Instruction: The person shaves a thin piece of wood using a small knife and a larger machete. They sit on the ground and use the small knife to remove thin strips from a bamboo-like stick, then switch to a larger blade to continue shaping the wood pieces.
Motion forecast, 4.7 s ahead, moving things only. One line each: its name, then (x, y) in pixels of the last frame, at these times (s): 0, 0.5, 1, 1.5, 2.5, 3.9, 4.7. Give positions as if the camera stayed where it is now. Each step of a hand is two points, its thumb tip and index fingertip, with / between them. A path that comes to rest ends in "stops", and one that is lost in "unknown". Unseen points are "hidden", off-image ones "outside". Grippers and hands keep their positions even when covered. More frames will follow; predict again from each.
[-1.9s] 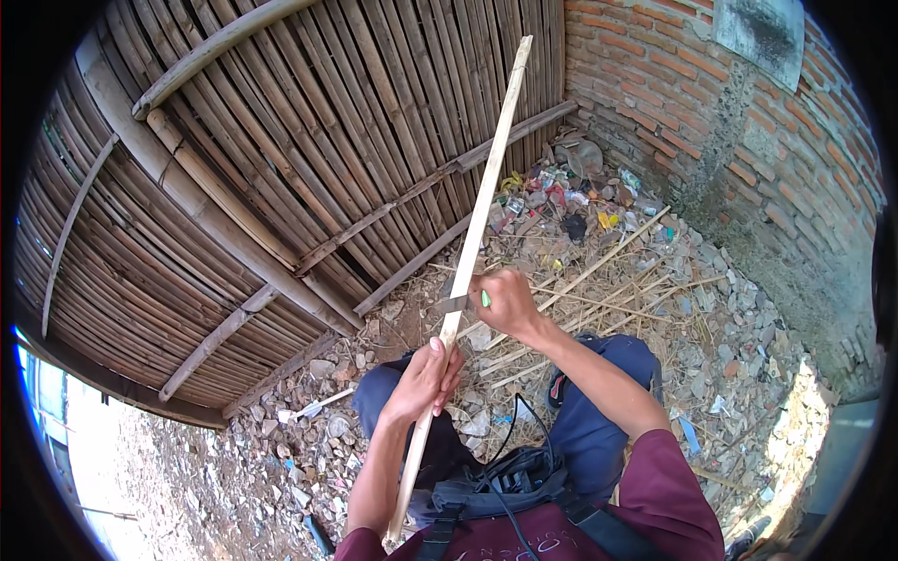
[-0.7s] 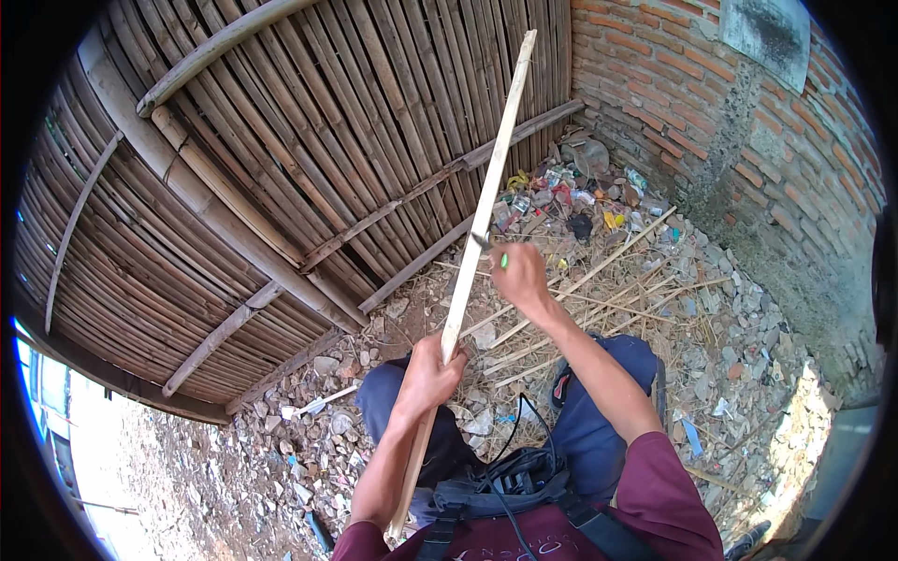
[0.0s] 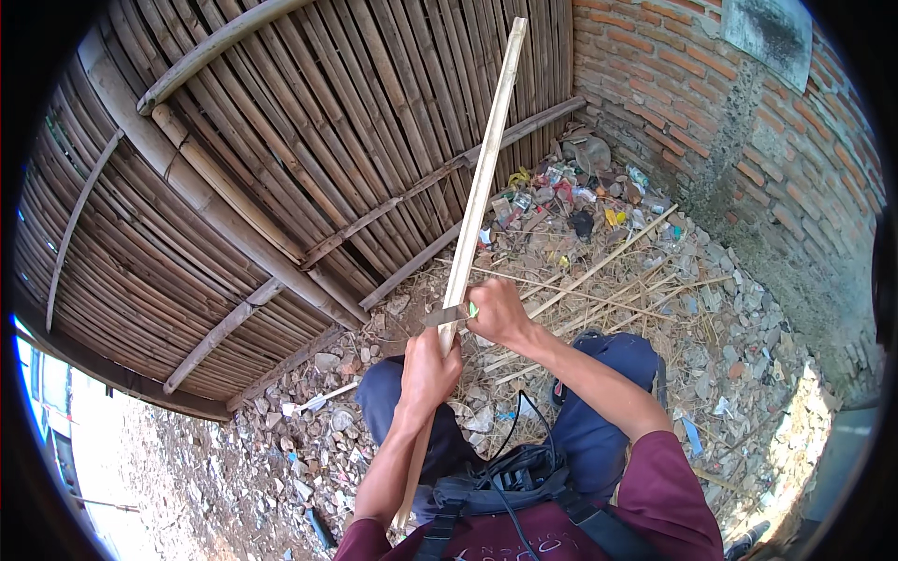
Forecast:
long flat bamboo strip: (456, 292) (453, 285) (453, 278) (467, 280) (493, 325) (466, 309) (463, 317)
small green-handled knife: (463, 313) (462, 295) (480, 263) (482, 271) (588, 179) (489, 291) (510, 252)
left hand: (452, 340)/(449, 333) (451, 334)/(448, 326) (447, 341)/(446, 336) (457, 348)/(454, 343) (435, 434)/(435, 426) (450, 370)/(452, 386) (451, 379)/(449, 390)
right hand: (465, 310)/(476, 310) (448, 292)/(471, 291) (483, 257)/(483, 262) (483, 249)/(492, 257) (580, 183)/(575, 185) (508, 295)/(496, 284) (525, 249)/(519, 248)

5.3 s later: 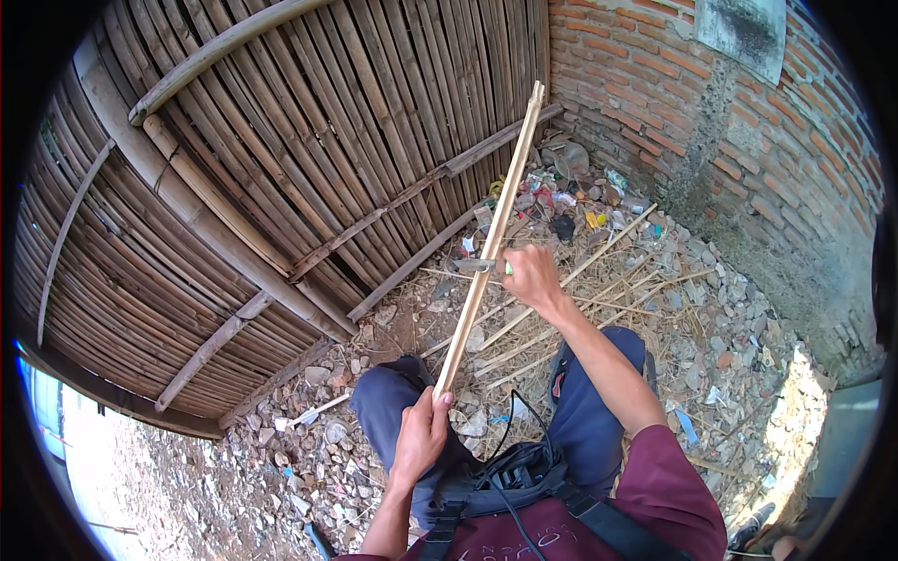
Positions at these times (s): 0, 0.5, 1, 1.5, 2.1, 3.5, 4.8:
long flat bamboo strip: (462, 332) (461, 334) (460, 349) (464, 366) (460, 347) (480, 307) (459, 330)
small green-handled knife: (497, 266) (509, 246) (529, 224) (554, 190) (556, 191) (549, 216) (514, 208)
left hand: (446, 395)/(443, 409) (445, 401)/(443, 413) (440, 421)/(436, 431) (437, 437)/(429, 446) (431, 424)/(432, 444) (505, 272)/(496, 277) (468, 330)/(467, 340)
right hand: (513, 265)/(506, 270) (520, 246)/(514, 248) (540, 232)/(535, 228) (562, 202)/(557, 201) (538, 183)/(529, 194) (546, 216)/(531, 212) (527, 210)/(518, 211)

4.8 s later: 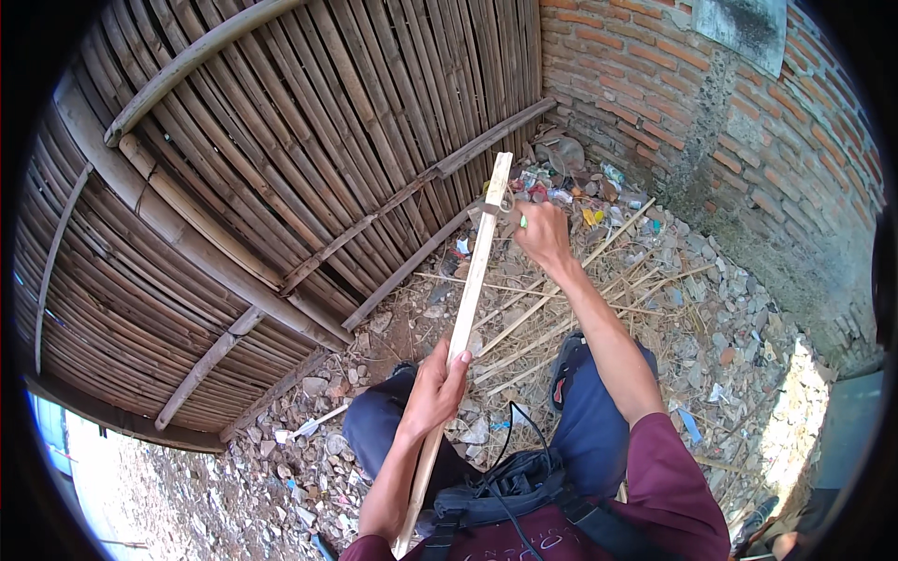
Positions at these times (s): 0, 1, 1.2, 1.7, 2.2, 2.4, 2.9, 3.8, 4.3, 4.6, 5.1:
long flat bamboo strip: (456, 353) (454, 373) (448, 389) (446, 385) (466, 401) (434, 382) (445, 354) (450, 376) (457, 380) (438, 383) (430, 418)
small green-handled knife: (511, 216) (498, 233) (563, 195) (490, 247) (556, 199) (544, 207) (470, 300) (486, 264) (503, 236) (476, 244) (544, 206)
left hand: (466, 354)/(465, 362) (461, 384)/(462, 395) (453, 414)/(455, 425) (445, 404)/(454, 413) (461, 435)/(459, 445) (447, 396)/(439, 409) (458, 361)/(443, 371) (458, 392)/(447, 402) (464, 395)/(453, 407) (446, 393)/(444, 404) (434, 431)/(431, 442)
right hand: (524, 217)/(515, 218) (506, 228)/(502, 225) (562, 195)/(564, 196) (497, 244)/(489, 242) (547, 199)/(549, 206) (540, 208)/(536, 218) (477, 293)/(472, 292) (487, 243)/(489, 254) (499, 239)/(505, 252) (498, 245)/(494, 243) (538, 205)/(537, 214)

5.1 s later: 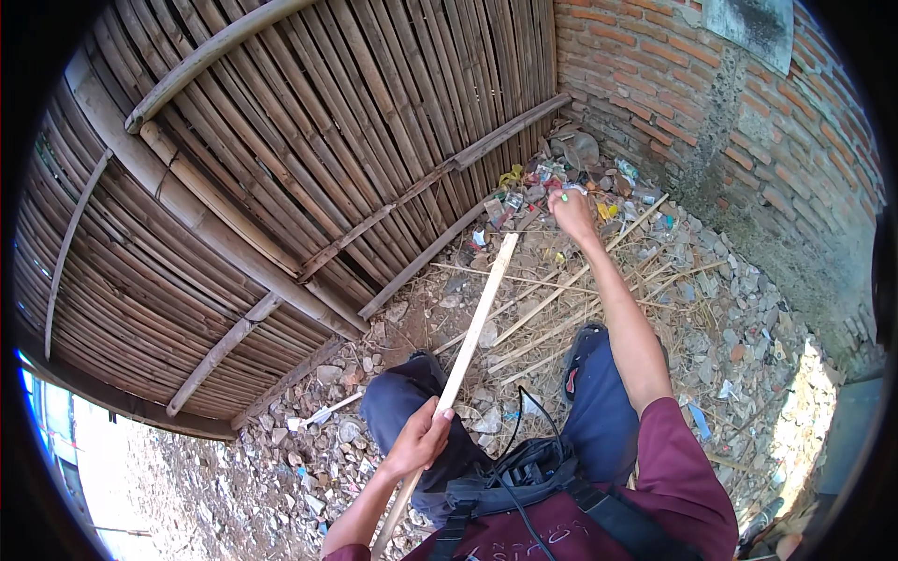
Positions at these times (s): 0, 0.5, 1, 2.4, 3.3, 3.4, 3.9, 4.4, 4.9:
long flat bamboo strip: (448, 397) (454, 367) (474, 354) (466, 359) (449, 363) (454, 363) (459, 342) (464, 342) (464, 358)
small green-handled knife: (563, 195) (564, 187) (586, 186) (526, 237) (515, 242) (498, 264) (480, 295) (489, 274) (495, 267)
left hand: (451, 410)/(448, 422) (460, 382)/(443, 388) (474, 376)/(464, 386) (476, 379)/(459, 386) (446, 382)/(450, 408) (450, 375)/(455, 402) (457, 345)/(465, 374) (467, 347)/(469, 374) (467, 364)/(470, 390)
right hand: (557, 194)/(555, 203) (535, 196)/(518, 198) (550, 197)/(533, 194) (534, 236)/(529, 236) (516, 238)/(512, 240) (503, 257)/(498, 256) (492, 290)/(487, 286) (496, 271)/(494, 269) (509, 262)/(501, 261)

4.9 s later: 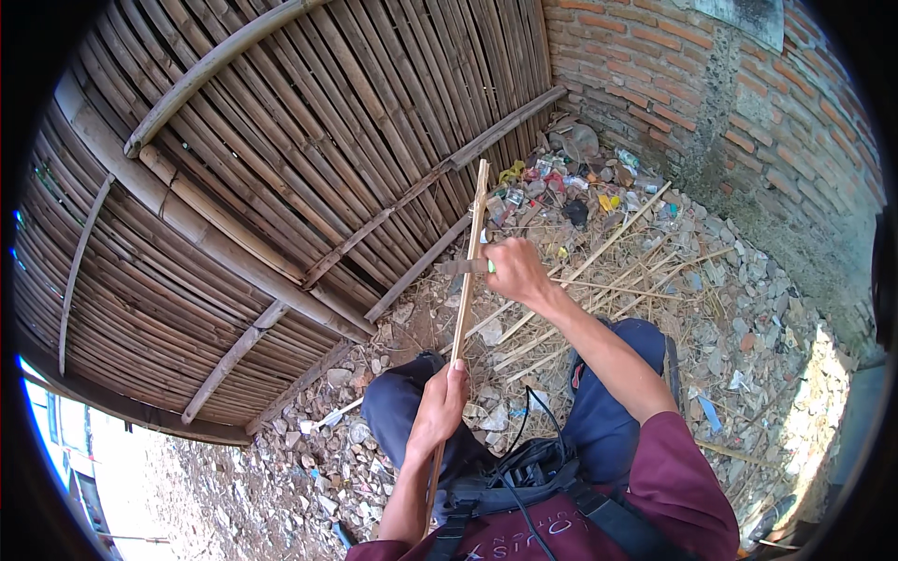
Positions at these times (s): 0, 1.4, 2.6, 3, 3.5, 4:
long flat bamboo strip: (456, 358) (454, 374) (449, 354) (438, 346) (451, 337) (390, 358)
small green-handled knife: (483, 266) (502, 238) (664, 340) (636, 407) stops
left hand: (458, 364)/(463, 390) (456, 379)/(456, 407) (432, 391)/(430, 417) (430, 375)/(430, 400) (445, 341)/(444, 370) (454, 299)/(442, 323)
right hand: (499, 261)/(491, 260) (512, 241)/(503, 233) (653, 348)/(654, 354) (653, 406)/(653, 410) (674, 428)/(686, 432) (660, 420)/(668, 423)

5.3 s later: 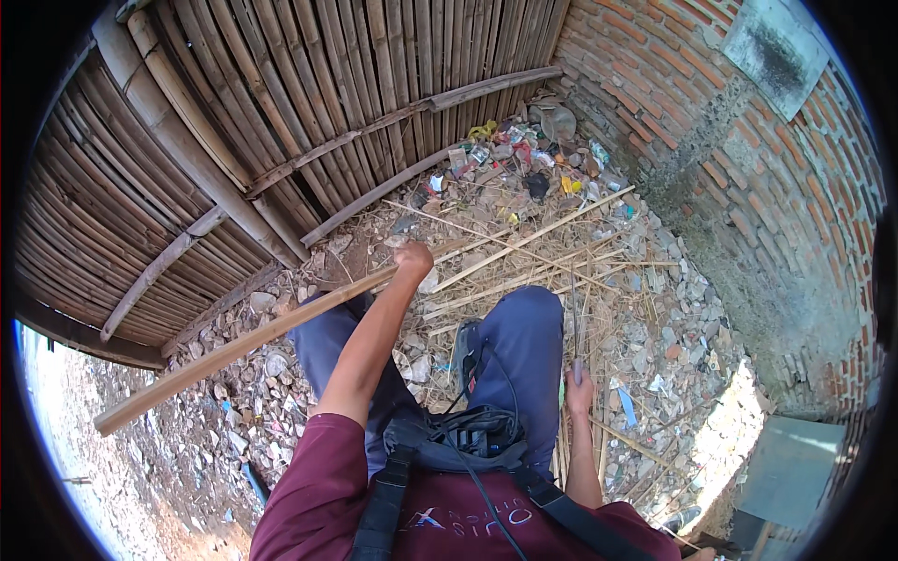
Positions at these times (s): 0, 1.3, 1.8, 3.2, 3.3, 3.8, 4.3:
long flat bamboo strip: (288, 323) (314, 315) (318, 316) (313, 338) (307, 337) stops
long dark machete: (578, 323) (523, 242) (499, 238) (485, 224) (485, 231) (486, 229) (457, 228)
left hand: (424, 255)/(416, 252) (434, 275)/(419, 280) stops
right hand: (570, 369)/(574, 368) (515, 313)/(515, 309) (485, 310)/(492, 314) (486, 300)/(488, 303) (487, 305)/(490, 308) (488, 307)/(493, 309) (469, 302)/(471, 299)

